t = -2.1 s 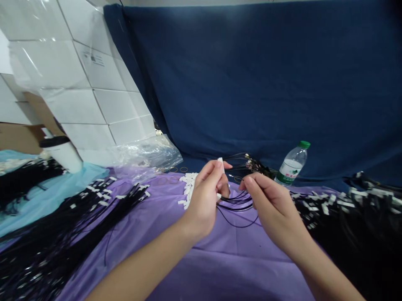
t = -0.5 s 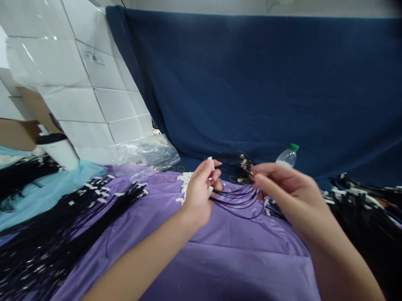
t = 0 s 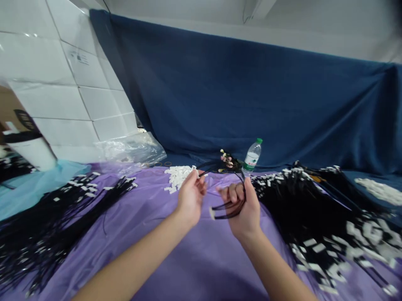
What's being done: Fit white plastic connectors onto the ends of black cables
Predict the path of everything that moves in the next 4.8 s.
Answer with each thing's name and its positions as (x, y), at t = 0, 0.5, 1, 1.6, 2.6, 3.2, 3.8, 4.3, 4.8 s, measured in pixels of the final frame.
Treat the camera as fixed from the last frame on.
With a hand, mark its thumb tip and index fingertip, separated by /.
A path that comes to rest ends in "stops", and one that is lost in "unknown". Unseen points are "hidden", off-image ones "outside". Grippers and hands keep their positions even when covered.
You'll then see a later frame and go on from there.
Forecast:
black cable bundle with white ends: (240, 199) (251, 200) hidden hidden hidden hidden hidden hidden hidden
black cable bundle with white ends: hidden hidden hidden hidden outside (192, 195) (201, 248) (193, 246) (202, 253)
small white plastic connector: hidden hidden hidden hidden hidden hidden hidden (198, 187) (201, 204)
left hand: (199, 168)/(201, 174) (195, 202)/(193, 195) (141, 215)/(141, 205) (119, 195)/(111, 193) outside/(6, 129) (182, 165)/(182, 162) (193, 206)/(190, 198) (194, 207)/(191, 205) (201, 210)/(201, 208)
right hand: (245, 178)/(239, 197) (266, 214)/(271, 224) (312, 202)/(313, 198) (262, 243)/(257, 233) (284, 290)/(277, 275) (263, 236)/(260, 232) (194, 189)/(195, 186) (197, 190)/(195, 190) (199, 205)/(200, 208)

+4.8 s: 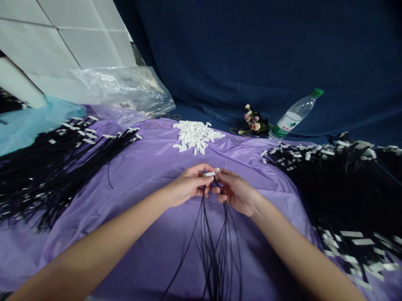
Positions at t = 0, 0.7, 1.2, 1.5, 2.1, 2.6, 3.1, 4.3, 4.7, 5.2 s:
black cable bundle with white ends: (214, 226) (225, 194) (270, 172) (230, 210) (228, 216) (228, 217) (228, 218) (224, 215) stops
small white plastic connector: (217, 170) (245, 144) (292, 119) (238, 160) (236, 166) (234, 169) (229, 170) (231, 166) stops
left hand: (216, 178)/(215, 174) (224, 196)/(224, 195) (235, 291)/(241, 225) (220, 156)/(223, 156) (227, 174)/(230, 171) (225, 174)/(229, 169) (231, 167)/(229, 169) (231, 168)/(234, 165) stops
right hand: (214, 171)/(214, 174) (244, 149)/(241, 150) (290, 119)/(286, 131) (238, 156)/(241, 160) (235, 166)/(236, 167) (234, 172)/(233, 169) (236, 172)/(229, 167) (226, 184)/(226, 186) (225, 184)/(225, 188) (224, 184)/(224, 190)

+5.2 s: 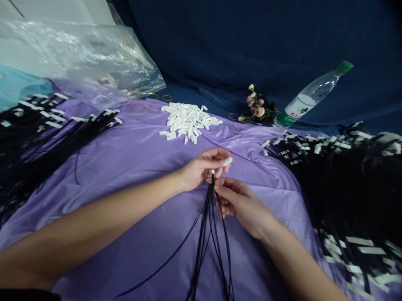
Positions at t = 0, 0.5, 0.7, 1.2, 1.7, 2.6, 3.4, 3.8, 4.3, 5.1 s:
left hand: (226, 164)/(228, 160) (225, 161)/(226, 157) (227, 162)/(227, 159) (229, 162)/(237, 157) (230, 164)/(232, 158) (232, 164)/(233, 160) (233, 164)/(233, 161) (233, 165)/(233, 161) (234, 167)/(232, 168) (233, 162)/(230, 164)
right hand: (213, 185)/(214, 189) (221, 181)/(219, 178) (226, 187)/(221, 180) (302, 150)/(289, 150) (254, 168)/(255, 168) (251, 172)/(250, 174) (252, 172)/(251, 174) (250, 173)/(249, 174) (249, 174)/(247, 172) (254, 176)/(255, 170)

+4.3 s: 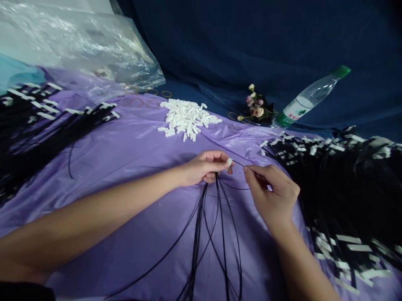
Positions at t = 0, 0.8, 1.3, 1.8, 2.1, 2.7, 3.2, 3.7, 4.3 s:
small white plastic connector: (229, 162) (228, 158) (224, 153) (226, 155) (226, 156) (224, 153) (225, 154) (225, 154) (229, 164)
left hand: (232, 165)/(230, 167) (232, 161)/(228, 162) (229, 156)/(226, 158) (229, 158)/(227, 159) (230, 159)/(229, 160) (229, 156)/(225, 158) (230, 156)/(225, 157) (229, 156)/(226, 158) (232, 167)/(231, 167)
right hand: (247, 172)/(245, 171) (252, 175)/(254, 168) (233, 192)/(226, 194) (274, 162)/(273, 164) (300, 160)/(295, 158) (249, 177)/(250, 181) (249, 177)/(249, 181) (252, 179)/(249, 181) (245, 172)/(243, 169)

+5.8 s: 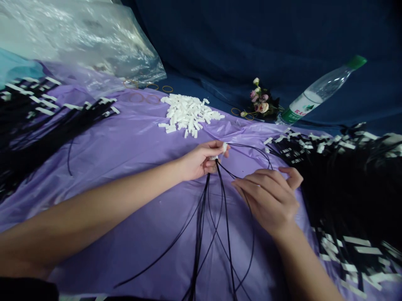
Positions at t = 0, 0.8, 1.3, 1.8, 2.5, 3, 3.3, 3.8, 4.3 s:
small white plastic connector: (224, 147) (221, 142) (226, 148) (226, 149) (221, 143) (229, 154) (231, 160) (232, 163) (233, 165)
left hand: (227, 151)/(226, 151) (224, 147)/(224, 146) (228, 152)/(225, 153) (228, 153)/(226, 153) (224, 147)/(223, 145) (232, 156)/(231, 156) (233, 162)/(234, 161) (235, 165)/(235, 163) (236, 169)/(236, 168)
right hand: (239, 183)/(236, 184) (224, 197)/(219, 190) (216, 189)/(215, 192) (227, 177)/(227, 188) (368, 172)/(344, 165) unknown

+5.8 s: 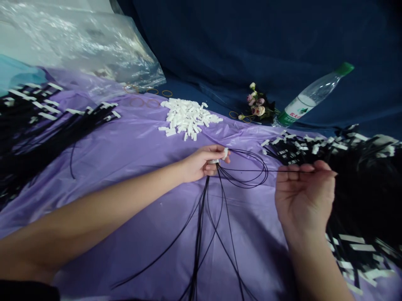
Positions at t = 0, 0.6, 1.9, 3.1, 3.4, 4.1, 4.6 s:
left hand: (228, 156)/(227, 156) (231, 160)/(229, 157) (232, 163)/(231, 162) (223, 151)/(224, 150) stops
right hand: (321, 170)/(316, 168) (253, 177)/(254, 181) (249, 175)/(248, 173) (232, 199)/(223, 194) (220, 194)/(215, 190) (225, 184)/(218, 187) (219, 194)/(211, 193)

